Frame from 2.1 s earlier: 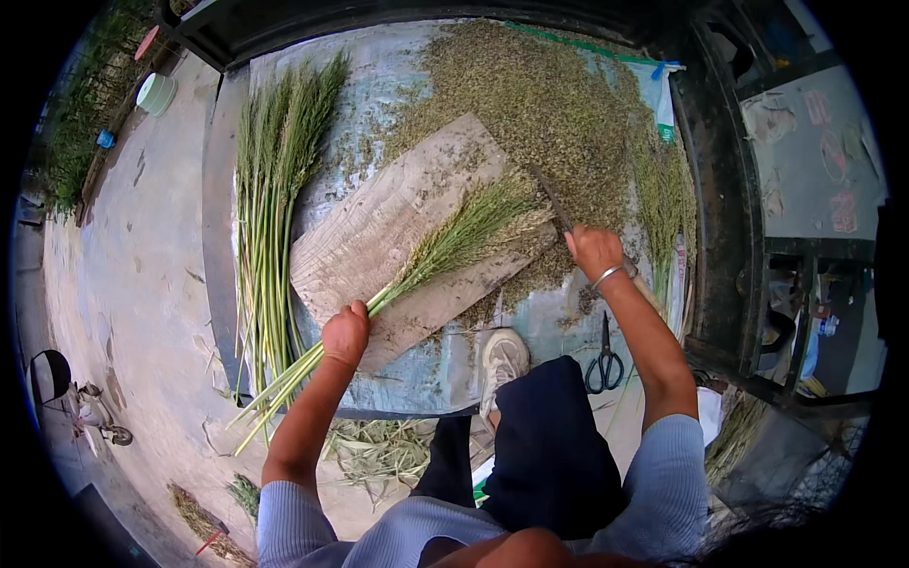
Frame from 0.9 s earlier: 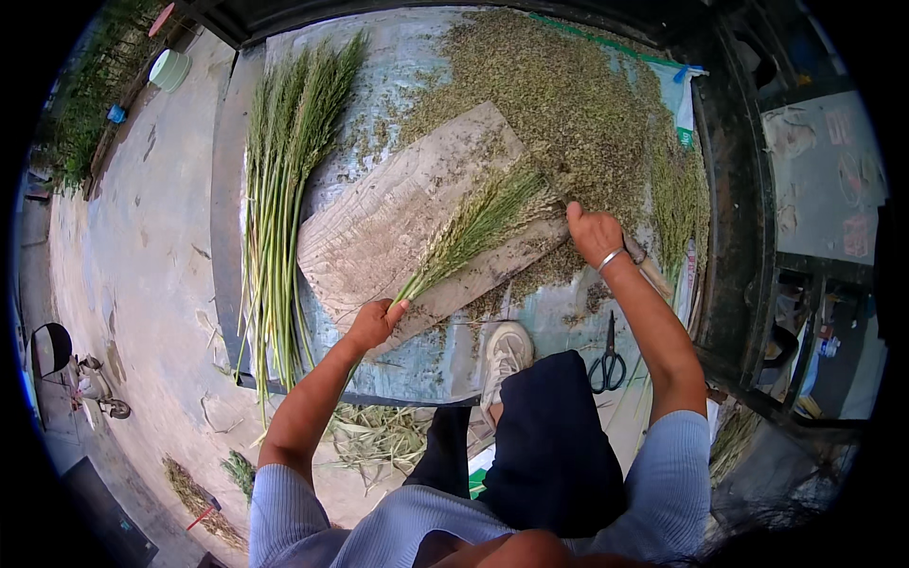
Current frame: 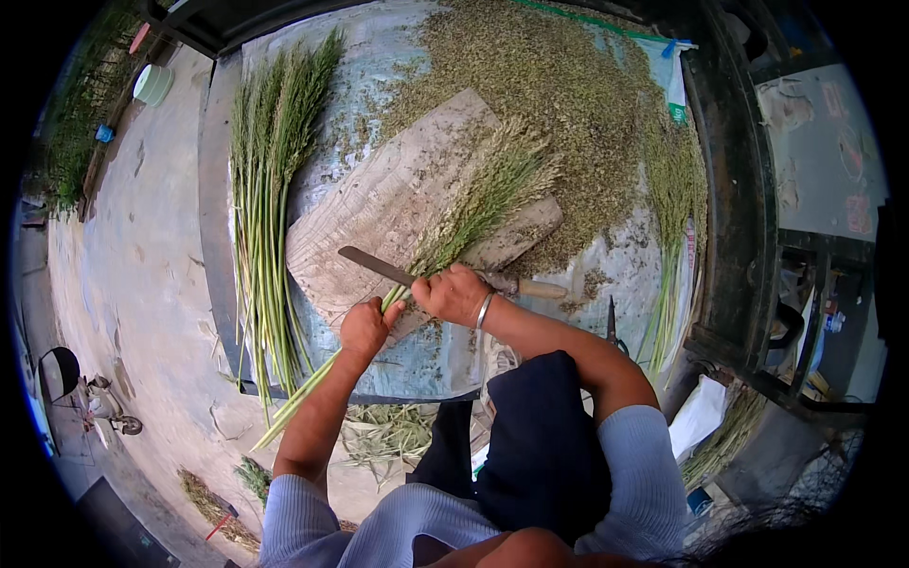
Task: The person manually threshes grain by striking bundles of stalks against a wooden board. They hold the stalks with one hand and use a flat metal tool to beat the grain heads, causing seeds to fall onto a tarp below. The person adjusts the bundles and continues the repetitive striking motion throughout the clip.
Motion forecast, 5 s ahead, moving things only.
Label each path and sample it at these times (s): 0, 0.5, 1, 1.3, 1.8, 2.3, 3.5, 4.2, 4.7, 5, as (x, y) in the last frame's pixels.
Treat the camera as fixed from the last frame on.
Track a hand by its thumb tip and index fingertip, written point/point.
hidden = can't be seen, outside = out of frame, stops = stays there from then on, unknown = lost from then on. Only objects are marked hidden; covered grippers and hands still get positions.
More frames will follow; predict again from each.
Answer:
small bundle of green grain stalks: (438, 253) (425, 259) (424, 261) (424, 260) (428, 257) (420, 269) (399, 293) (394, 279) (401, 275) (393, 279)
metal cleaver with wooden handle: (412, 280) (406, 279) (488, 234) (529, 207) (478, 234) (466, 255) (439, 274) (447, 256) (402, 297) (561, 171)
left hand: (399, 306)/(377, 315) (394, 307)/(368, 310) (392, 304)/(366, 305) (382, 312)/(356, 312) (403, 295)/(388, 309) (391, 314)/(381, 325) (370, 357)/(359, 363) (367, 333)/(351, 329) (361, 330)/(352, 328) (357, 331)/(342, 330)
right hand: (442, 278)/(440, 271) (443, 274)/(448, 274) (491, 245)/(497, 247) (528, 219)/(533, 213) (484, 243)/(491, 241) (477, 259)/(479, 257) (460, 271)/(466, 270) (462, 264)/(464, 261) (427, 288)/(430, 284) (556, 187)/(561, 185)

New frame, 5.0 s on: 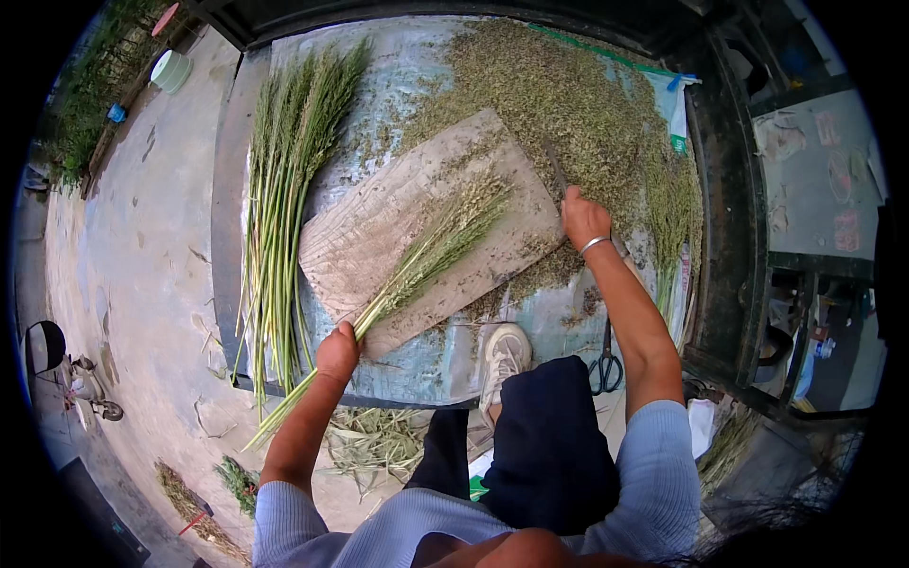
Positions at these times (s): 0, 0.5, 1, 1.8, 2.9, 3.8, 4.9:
small bundle of green grain stalks: (401, 285) (390, 293) (410, 277) (425, 250) (436, 245) (446, 259) (463, 256)
metal cleaver with wooden handle: (568, 193) (496, 236) (454, 273) (538, 283) (531, 288) stops
left hand: (361, 334)/(346, 331) (356, 344)/(341, 340) (388, 319)/(370, 316) (404, 309)/(393, 293) (401, 286)/(390, 268) (431, 316)/(418, 308) (436, 319)/(431, 297)
right hand: (562, 208)/(567, 206) (497, 252)/(501, 249) (468, 275)/(475, 273) (534, 302)/(550, 292) (521, 308)/(539, 296) stops

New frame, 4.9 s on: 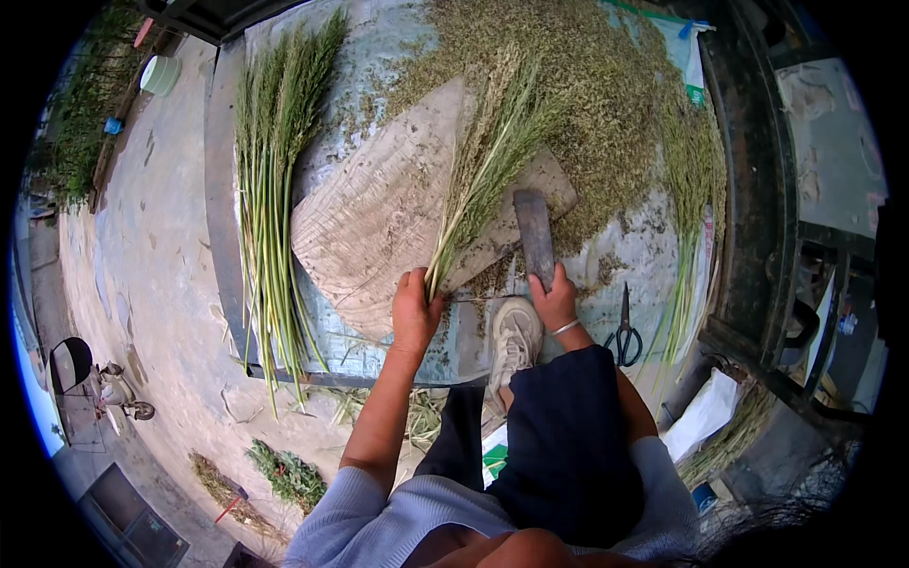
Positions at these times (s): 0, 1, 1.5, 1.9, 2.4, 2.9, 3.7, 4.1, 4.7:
small bundle of green grain stalks: (462, 227) (458, 249) (452, 250) (468, 252) (480, 257) (476, 250) (443, 258) (430, 262) (405, 273)
metal cleaver with wooden handle: (540, 256) (539, 256) (540, 254) (540, 258) (521, 263) (510, 275) (498, 227) (468, 261) (492, 239)
left hand: (438, 296)/(429, 274) (430, 287)/(460, 287) (447, 305)/(431, 282) (472, 319)/(469, 307) (454, 294)/(480, 310) (445, 288)/(467, 320) (396, 313)/(407, 338) (387, 312)/(397, 332) (367, 320)/(365, 330)
right hand: (531, 277)/(551, 263) (530, 278)/(549, 262) (530, 276)/(548, 262) (535, 276)/(548, 268) (522, 283)/(537, 277) (515, 295)/(528, 292) (510, 238)/(513, 234) (471, 271)/(485, 268) (495, 251)/(511, 251)

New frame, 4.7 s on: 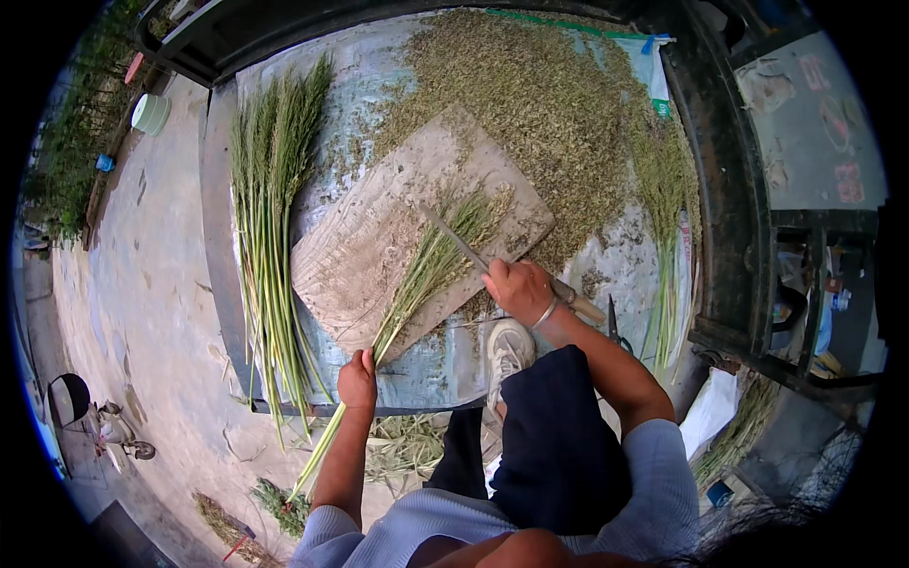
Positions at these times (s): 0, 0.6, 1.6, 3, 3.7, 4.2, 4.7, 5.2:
small bundle of green grain stalks: (403, 302) (413, 301) (411, 268) (416, 287) (429, 289) (418, 295) (410, 305) (410, 304)
metal cleaver with wooden handle: (483, 266) (464, 293) (460, 284) (462, 261) (457, 288) (547, 210) (500, 237) (455, 276)
left hand: (370, 348)/(368, 358) (382, 340)/(378, 349) (382, 291)/(379, 287) (388, 322)/(373, 318) (405, 342)/(388, 329) (390, 334)/(370, 330) (377, 343)/(358, 340) (373, 343)/(356, 337)
right hand: (486, 276)/(501, 275) (468, 305)/(480, 302) (464, 295)/(476, 295) (475, 272)/(474, 264) (471, 300)/(471, 296) (555, 221)/(559, 220) (509, 246)/(508, 243) (469, 283)/(470, 282)

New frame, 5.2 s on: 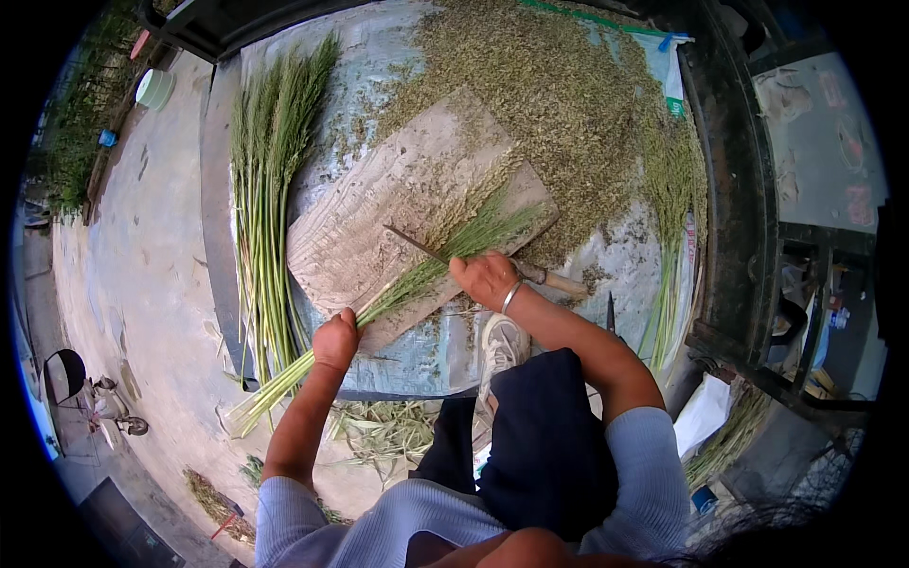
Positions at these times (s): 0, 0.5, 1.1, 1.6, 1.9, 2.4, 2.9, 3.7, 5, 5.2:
small bundle of green grain stalks: (402, 290) (403, 284) (396, 288) (399, 285) (406, 275) (415, 263) (416, 266) (413, 273) (426, 285) (428, 281)
metal cleaver with wooden handle: (449, 263) (452, 272) (427, 295) (570, 212) (560, 231) (556, 268) (493, 262) (492, 264) (503, 268) (435, 303)
left hand: (363, 328)/(346, 322) (366, 327)/(349, 322) (356, 328)/(341, 322) (359, 335)/(341, 330) (371, 319)/(356, 312) (398, 297)/(383, 281) (383, 283)/(378, 281) (384, 332)/(369, 314) (407, 338)/(385, 330) (407, 334)/(383, 331)
right hand: (464, 271)/(464, 270) (472, 273)/(477, 271) (439, 301)/(442, 296) (568, 231)/(585, 232) (557, 251)/(571, 249) (552, 288)/(564, 284) (496, 283)/(513, 280) (492, 285)/(509, 279) (497, 291)/(513, 288) (447, 313)/(456, 309)

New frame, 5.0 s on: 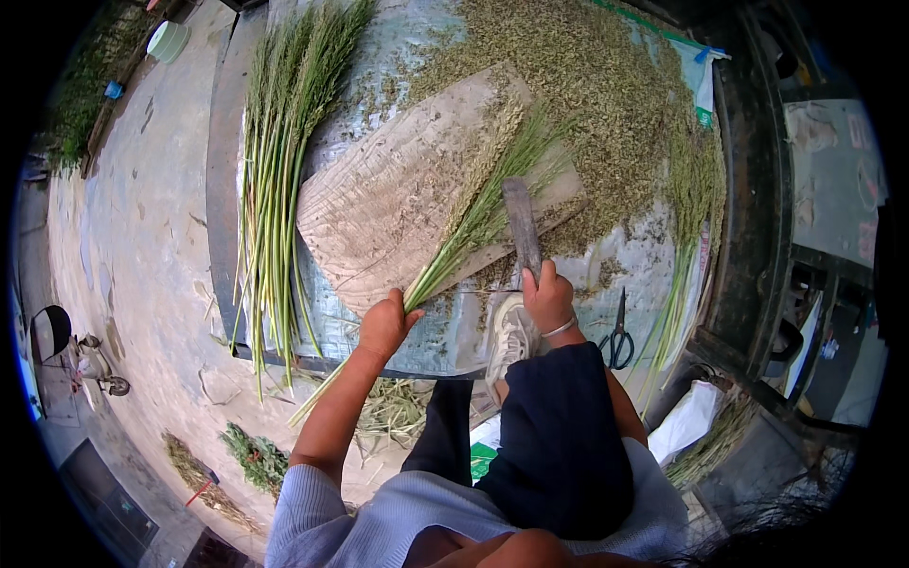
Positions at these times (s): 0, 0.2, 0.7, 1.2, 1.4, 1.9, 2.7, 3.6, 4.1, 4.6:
small bundle of green grain stalks: (445, 260) (447, 255) (444, 255) (427, 259) (435, 243) (442, 220) (438, 220) (447, 218) (448, 226) (439, 239)
metal cleaver with wooden handle: (528, 250) (456, 279) (505, 243) (571, 189) (562, 231) (543, 253) (541, 251) (464, 228) (514, 210) (592, 191)
left hand: (419, 313)/(397, 303) (419, 308)/(394, 303) (406, 309)/(383, 303) (398, 308)/(374, 299) (412, 280)/(389, 269) (388, 245)/(382, 244) (412, 260)/(393, 237) (392, 255)/(391, 250) (390, 258)/(390, 250) (378, 280)/(377, 277)
right hand: (520, 273)/(536, 272) (467, 290)/(477, 287) (506, 253)/(519, 250) (569, 207)/(585, 207) (557, 249)/(575, 245) (539, 272)/(555, 262) (539, 277)/(556, 273) (480, 243)/(481, 241) (516, 221)/(528, 222) (598, 207)/(603, 208)

